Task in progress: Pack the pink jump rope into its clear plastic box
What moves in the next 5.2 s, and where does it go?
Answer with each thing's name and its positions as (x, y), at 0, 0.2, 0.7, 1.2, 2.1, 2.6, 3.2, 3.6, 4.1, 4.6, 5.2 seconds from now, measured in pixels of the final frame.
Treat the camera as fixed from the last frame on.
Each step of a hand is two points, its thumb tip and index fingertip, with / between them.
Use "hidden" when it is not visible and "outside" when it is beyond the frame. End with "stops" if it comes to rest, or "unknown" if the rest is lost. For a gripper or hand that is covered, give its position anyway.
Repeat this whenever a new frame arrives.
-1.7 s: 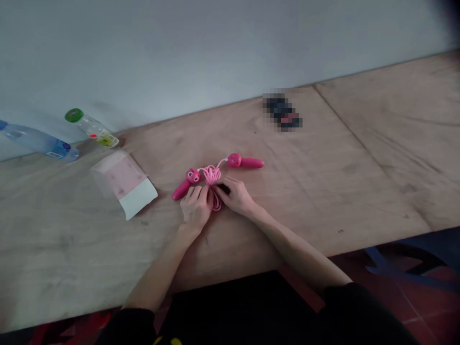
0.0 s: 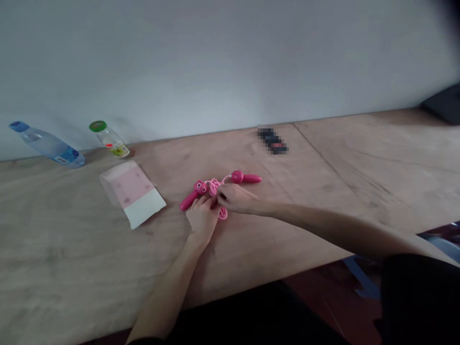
left hand: (217, 199)/(217, 201) (217, 198)/(217, 202) (218, 199)/(220, 205) (221, 200)/(222, 205) (220, 200)/(221, 205) (219, 199)/(221, 204) (220, 200)/(220, 204) (218, 198)/(218, 200) (216, 220)/(214, 205) (217, 231)/(208, 205) (197, 204)/(193, 190)

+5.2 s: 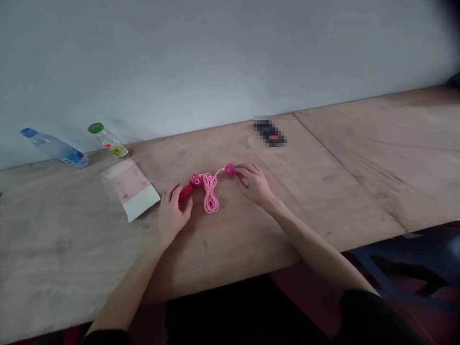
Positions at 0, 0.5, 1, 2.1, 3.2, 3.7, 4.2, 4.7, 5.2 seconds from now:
pink jump rope: (211, 188) (210, 190) (211, 193) (213, 191) (218, 189) (208, 215) (212, 199) (209, 198) (208, 196)
clear plastic box with flap: (129, 189) (129, 189) (129, 189) (131, 182) (188, 189) (188, 188) (192, 188) stops
left hand: (190, 198)/(185, 185) (195, 199)/(193, 194) (199, 207)/(201, 199) (158, 186)/(151, 180) (188, 207)/(178, 190) (159, 173)/(156, 165) (175, 177)/(169, 171) (176, 180)/(169, 174) (177, 182)/(169, 175)
right hand: (237, 178)/(230, 172) (230, 183)/(228, 180) (220, 197)/(215, 192) (209, 213)/(208, 195) (220, 212)/(215, 192) (217, 238)/(206, 220) (216, 219)/(210, 204) (212, 217)/(207, 201) (210, 216)/(204, 195)

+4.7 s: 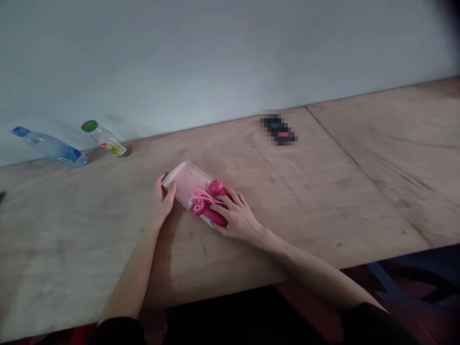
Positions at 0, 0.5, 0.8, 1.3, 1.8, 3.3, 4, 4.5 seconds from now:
pink jump rope: (210, 201) (208, 200) (215, 202) (228, 204) (228, 205) (206, 199) (211, 220) (217, 221)
clear plastic box with flap: (192, 191) (192, 189) (198, 196) (205, 201) (205, 203) (214, 197) (214, 216) (218, 214)
left hand: (175, 182)/(168, 174) (176, 183)/(168, 175) (176, 186)/(173, 183) (179, 194)/(178, 196) (183, 206)/(177, 179) unknown
right hand: (212, 221)/(207, 205) (210, 222)/(203, 199) (222, 200)/(218, 183) (241, 182)/(242, 178) (237, 193)/(236, 191) (247, 182)/(246, 177) (239, 185)/(242, 177) (228, 197)/(229, 182)

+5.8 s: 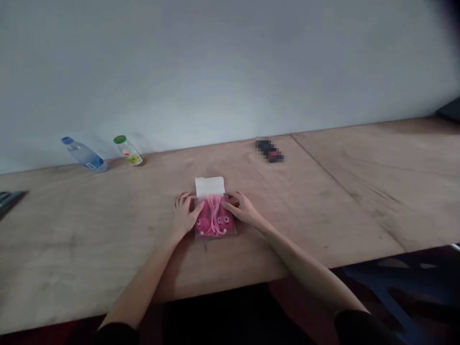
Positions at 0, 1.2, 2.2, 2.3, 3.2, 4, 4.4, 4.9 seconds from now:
pink jump rope: (214, 217) (212, 219) (211, 204) (212, 207) stops
clear plastic box with flap: (214, 211) (212, 216) (212, 201) (212, 204) stops
left hand: (202, 202)/(198, 201) (196, 196)/(195, 191) (196, 180)/(195, 179) (196, 184)/(194, 179) (197, 182)/(198, 180) (197, 186)/(197, 188) stops
right hand: (222, 202)/(221, 196) (223, 195)/(219, 189) (223, 179)/(221, 179) (224, 179)/(222, 180) (225, 181)/(223, 178) (225, 180)/(223, 180) (223, 182)/(220, 181) (223, 181)/(222, 186)

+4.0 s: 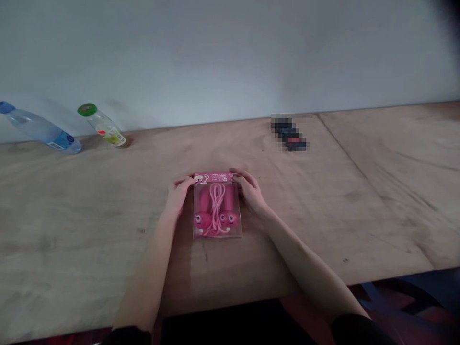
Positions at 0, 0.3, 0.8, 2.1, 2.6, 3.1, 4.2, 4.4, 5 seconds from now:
pink jump rope: (216, 209) (217, 209) (217, 211) (218, 217) (230, 183) (194, 185) (202, 188) (202, 181) (201, 178)
clear plastic box with flap: (217, 205) (217, 207) (218, 207) (217, 213) (231, 181) (196, 186) (204, 191) (203, 185) (204, 189)
left hand: (196, 180)/(196, 183) (197, 179)/(195, 185) (194, 178)/(193, 186) (207, 187)/(206, 188) (207, 187)/(201, 177) (162, 172)/(170, 178) (202, 213)/(186, 181) (197, 207)/(184, 184) (196, 218)/(200, 204)
right hand: (233, 175)/(228, 172) (230, 177)/(226, 174) (230, 176)/(228, 181) (222, 192)/(218, 184) (252, 169)/(247, 171) (216, 207)/(212, 209) (219, 205)/(215, 182) (218, 201)/(217, 184) (220, 204)/(215, 194)

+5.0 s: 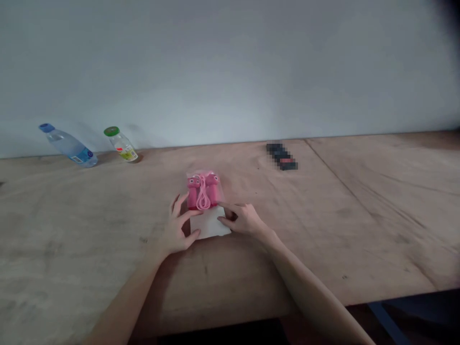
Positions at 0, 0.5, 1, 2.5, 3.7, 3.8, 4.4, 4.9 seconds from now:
pink jump rope: (203, 192) (203, 192) (203, 192) hidden (222, 220) (223, 221) (250, 220) (268, 207)
left hand: (197, 229)/(201, 215) (193, 214)/(191, 212) (203, 226)/(196, 214) (206, 230)/(195, 194) stops
right hand: (220, 216)/(215, 207) (231, 204)/(230, 204) (221, 208)/(219, 211) unknown

